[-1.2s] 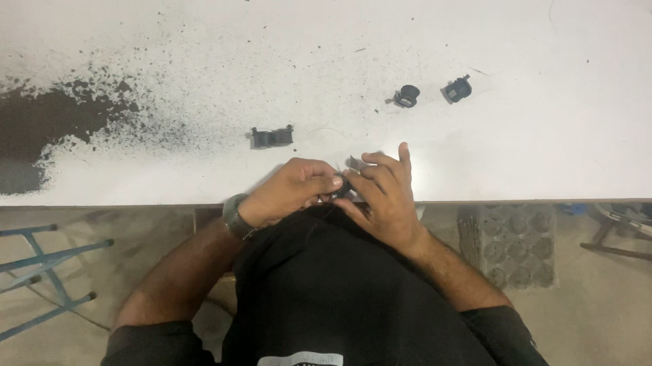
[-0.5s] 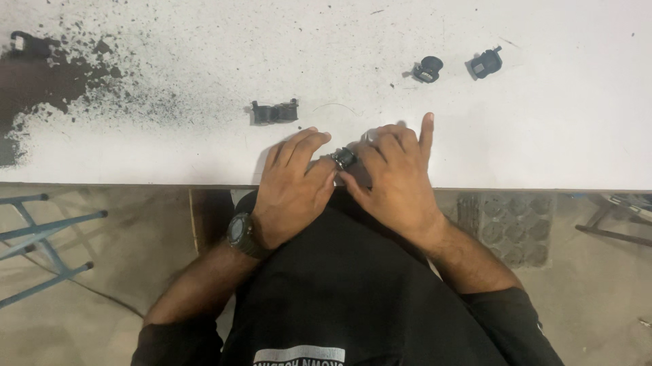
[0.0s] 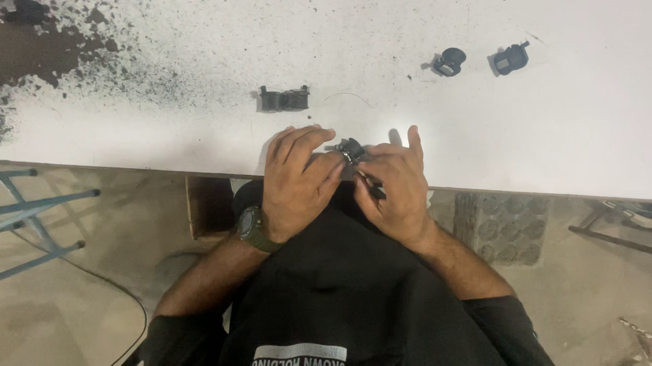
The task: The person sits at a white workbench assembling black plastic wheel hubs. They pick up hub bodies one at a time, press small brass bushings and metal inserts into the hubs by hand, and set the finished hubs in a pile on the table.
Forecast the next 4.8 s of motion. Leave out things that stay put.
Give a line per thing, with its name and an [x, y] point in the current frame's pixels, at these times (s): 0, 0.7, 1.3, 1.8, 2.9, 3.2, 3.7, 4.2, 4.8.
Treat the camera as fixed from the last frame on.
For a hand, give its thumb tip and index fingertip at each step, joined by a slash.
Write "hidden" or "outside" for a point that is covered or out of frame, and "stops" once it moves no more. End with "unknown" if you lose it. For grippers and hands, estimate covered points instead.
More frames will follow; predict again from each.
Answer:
black plastic wheel hub: [350, 150] [350, 151] [347, 150] [349, 145] [345, 160] [349, 155] [354, 156] [358, 155] [364, 144]
small metal-tipped hand tool: [370, 182] [365, 185] [370, 172] [374, 161] [362, 141] [363, 151] [372, 193] [376, 192] [383, 181]
left hand: [339, 165]/[337, 156] [340, 162]/[337, 159] [335, 163]/[336, 157] [335, 160]/[332, 143] [332, 163]/[331, 156] [333, 163]/[327, 160] [341, 168]/[336, 162] [346, 168]/[341, 162] [345, 158]/[342, 144]
right hand: [360, 176]/[364, 168] [354, 177]/[357, 171] [354, 171]/[355, 175] [365, 164]/[364, 160] [347, 176]/[357, 153] [353, 176]/[363, 154] [360, 180]/[361, 176] [364, 177]/[364, 173] [377, 166]/[377, 159]

